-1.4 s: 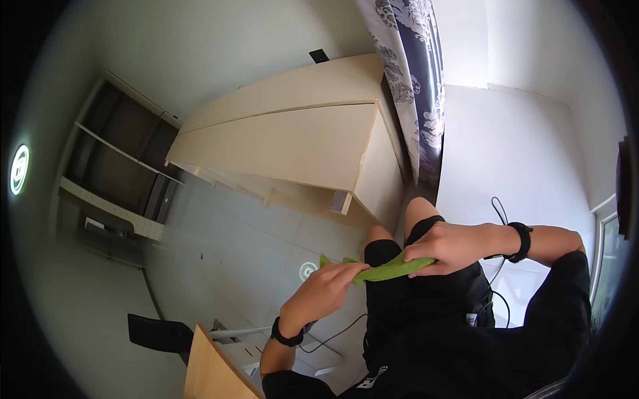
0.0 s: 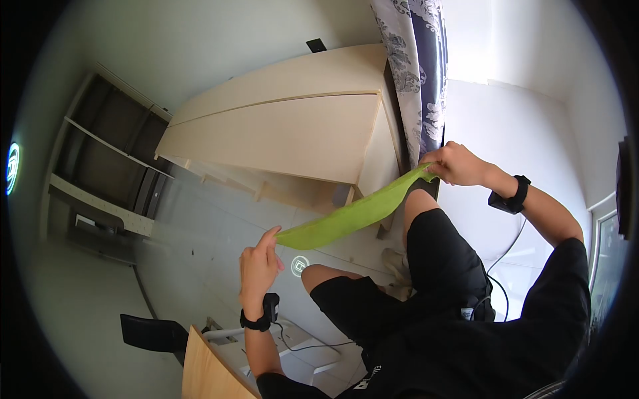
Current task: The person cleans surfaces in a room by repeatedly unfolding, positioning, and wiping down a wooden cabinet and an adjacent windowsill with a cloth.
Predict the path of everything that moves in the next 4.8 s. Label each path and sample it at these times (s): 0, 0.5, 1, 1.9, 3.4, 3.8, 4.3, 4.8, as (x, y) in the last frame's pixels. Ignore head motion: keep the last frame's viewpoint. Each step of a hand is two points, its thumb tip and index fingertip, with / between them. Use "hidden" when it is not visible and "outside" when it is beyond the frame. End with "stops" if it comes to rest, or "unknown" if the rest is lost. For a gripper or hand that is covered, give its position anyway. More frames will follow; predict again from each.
green cleaning cloth: (351, 216) (341, 153) (344, 122) (343, 149) (339, 106) (340, 131) (322, 166) (337, 132)
left hand: (272, 244)/(279, 237) (336, 168)/(321, 150) (341, 136)/(324, 124) (345, 162)/(332, 146) (336, 109)/(323, 102) (334, 135)/(318, 126) (315, 172)/(298, 159) (329, 138)/(311, 133)
right hand: (431, 171)/(424, 168) (351, 151)/(350, 136) (351, 118)/(353, 105) (352, 153)/(348, 139) (351, 111)/(350, 100) (355, 131)/(353, 118) (336, 171)/(330, 157) (353, 125)/(350, 113)

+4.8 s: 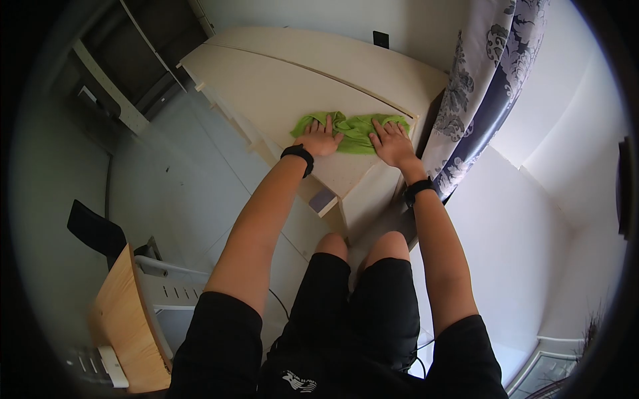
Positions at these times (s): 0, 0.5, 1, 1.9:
green cleaning cloth: (352, 132) (373, 109) (364, 133) (331, 138)
left hand: (341, 134)/(327, 118) (363, 110)/(354, 95) (354, 152)/(348, 129) (306, 138)/(301, 125)
right hand: (372, 135)/(376, 120) (386, 122)/(391, 110) (377, 135)/(383, 121) (353, 138)/(359, 122)

